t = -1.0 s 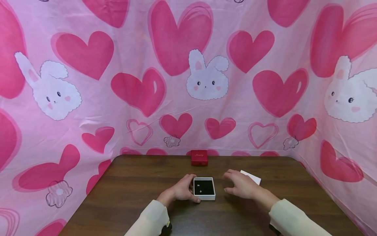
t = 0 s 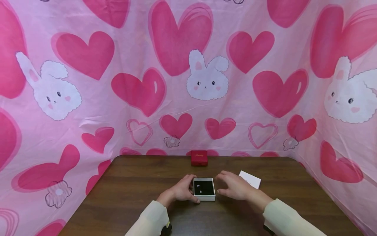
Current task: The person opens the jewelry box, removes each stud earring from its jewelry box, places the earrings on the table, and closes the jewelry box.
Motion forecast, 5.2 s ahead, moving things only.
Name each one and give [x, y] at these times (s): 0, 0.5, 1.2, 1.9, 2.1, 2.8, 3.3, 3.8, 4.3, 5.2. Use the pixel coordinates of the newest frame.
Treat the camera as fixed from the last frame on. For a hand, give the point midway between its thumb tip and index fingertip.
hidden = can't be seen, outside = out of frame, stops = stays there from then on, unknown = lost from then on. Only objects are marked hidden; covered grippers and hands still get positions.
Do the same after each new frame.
right hand: [217, 187] [215, 189] [210, 190] [206, 191] [204, 192] [201, 190] [200, 190] [200, 192] [201, 193] [200, 195]

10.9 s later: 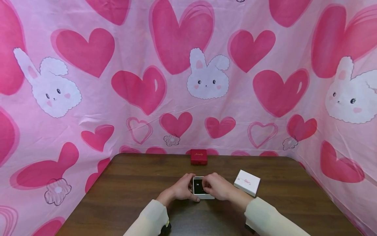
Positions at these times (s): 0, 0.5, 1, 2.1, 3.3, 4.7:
small silver stud earring: [204, 187] [205, 188] [205, 190] [207, 198] [210, 212] [211, 213]
right hand: [203, 192] [205, 193] [205, 195] [207, 202] [211, 215] [207, 197]

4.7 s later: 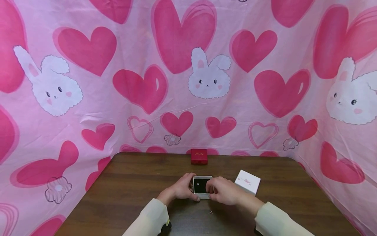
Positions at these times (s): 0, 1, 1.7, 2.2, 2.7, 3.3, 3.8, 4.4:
right hand: [208, 197] [208, 192] [207, 189] [203, 188] [200, 188] [198, 189] stops

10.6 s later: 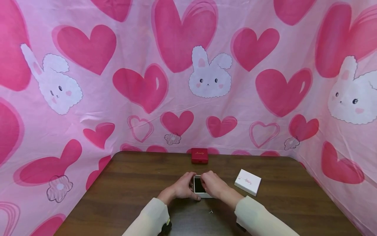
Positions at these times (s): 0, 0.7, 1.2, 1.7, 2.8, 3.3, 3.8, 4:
right hand: [201, 188] [203, 190] [206, 191] [206, 189] [209, 192] stops

